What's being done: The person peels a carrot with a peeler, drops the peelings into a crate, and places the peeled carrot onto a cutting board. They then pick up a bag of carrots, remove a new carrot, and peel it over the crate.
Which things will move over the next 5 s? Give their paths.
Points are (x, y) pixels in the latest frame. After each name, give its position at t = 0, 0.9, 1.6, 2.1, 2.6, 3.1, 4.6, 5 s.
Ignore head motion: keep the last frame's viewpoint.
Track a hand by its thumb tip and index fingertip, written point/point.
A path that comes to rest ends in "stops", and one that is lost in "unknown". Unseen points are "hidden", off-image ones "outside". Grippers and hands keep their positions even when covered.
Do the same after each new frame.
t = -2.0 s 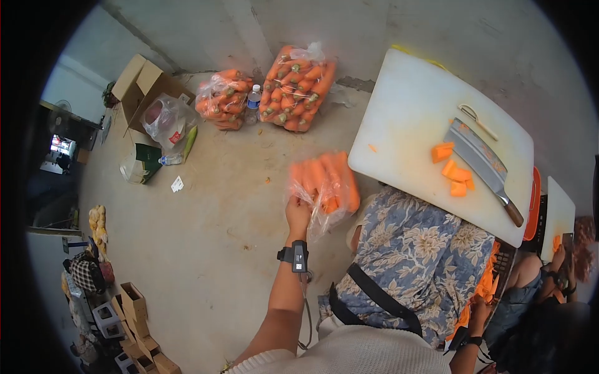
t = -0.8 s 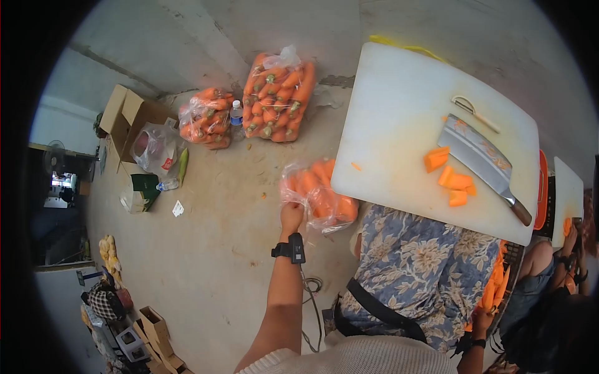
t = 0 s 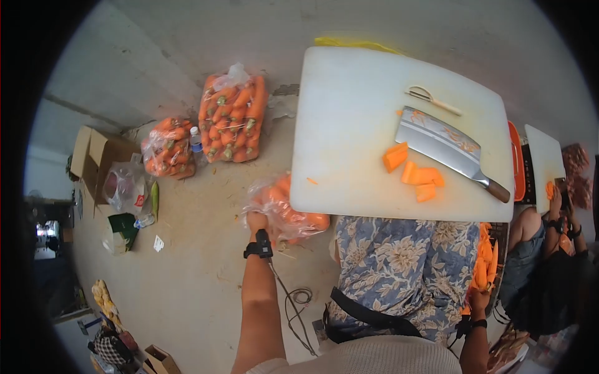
small clear plastic bag of carrots: (284, 211) (279, 229) (284, 221) (283, 222) (279, 227) (283, 227) (297, 222) (303, 221)
left hand: (259, 209)/(260, 208) (251, 199)/(257, 199) (271, 218)/(259, 216) (267, 199)/(264, 197) (261, 202)/(251, 200) (255, 202)/(248, 201) (296, 250)/(295, 252) (280, 255)/(285, 248)

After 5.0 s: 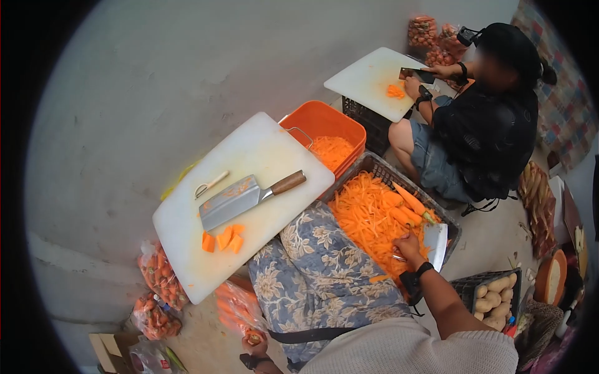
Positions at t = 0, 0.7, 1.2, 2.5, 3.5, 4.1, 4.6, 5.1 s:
large whole carrot: (251, 334) (240, 351) outside (351, 247) (355, 254) (354, 247) (361, 255) (359, 253)
metal peeler: (400, 255) (399, 255) (402, 251) (394, 220) (358, 225) (360, 222) (364, 216) (363, 214)
left hand: (244, 335)/(247, 329) (249, 363)/(239, 360) outside (337, 268)/(342, 253) (343, 245)/(362, 247) (343, 243)/(356, 237) (349, 249)/(359, 244) (348, 246)/(359, 241)
right hand: (394, 239)/(403, 236) (392, 240)/(401, 237) (396, 234)/(405, 231) (382, 228)/(387, 220) (342, 237)/(353, 221) (350, 231)/(357, 227) (355, 222)/(362, 221) (355, 218)/(361, 220)

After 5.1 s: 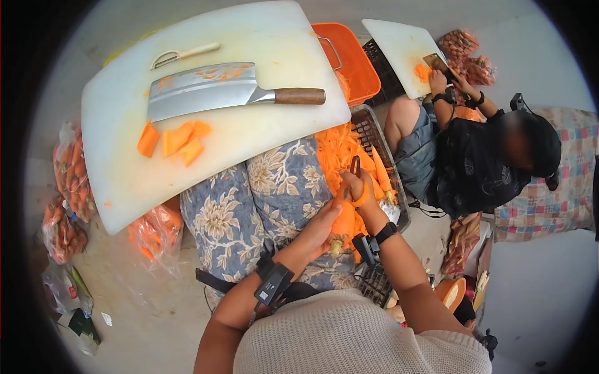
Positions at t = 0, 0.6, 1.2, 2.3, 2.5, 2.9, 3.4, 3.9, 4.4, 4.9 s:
metal peeler: (354, 170) (354, 166) (352, 167) (388, 198) (358, 196) (352, 189) (351, 174) (362, 161) (364, 164) (385, 201)
left hand: (339, 204)/(344, 200) (338, 207)/(342, 203) (340, 211)/(344, 207) (323, 206)/(343, 209) (322, 207)/(339, 208) (327, 204)/(342, 207) (331, 209)/(340, 209) (330, 210)/(338, 210) (333, 213)/(341, 214) (326, 209)/(341, 210)
right hand: (343, 171)/(348, 175) (343, 164)/(347, 166) (344, 164)/(344, 165) (371, 199)/(376, 194) (335, 210)/(351, 195) (333, 200)/(348, 185) (339, 170)/(347, 170) (350, 158)/(357, 163) (360, 158)/(364, 166) (367, 200)/(378, 195)

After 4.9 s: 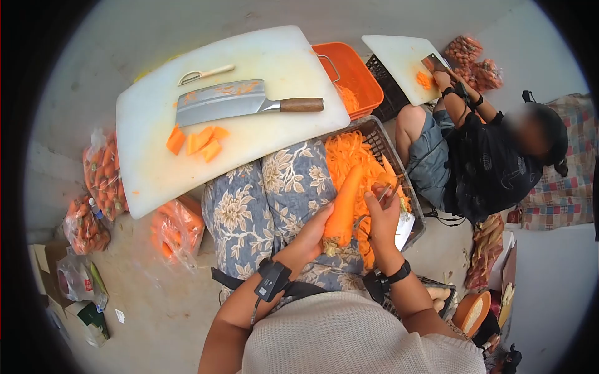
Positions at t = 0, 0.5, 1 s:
large whole carrot: (343, 208) (341, 213) (345, 222)
metal peeler: (387, 194) (351, 187) (354, 177)
right hand: (368, 194)/(379, 190) (335, 194)/(349, 184) (341, 176)/(350, 175)

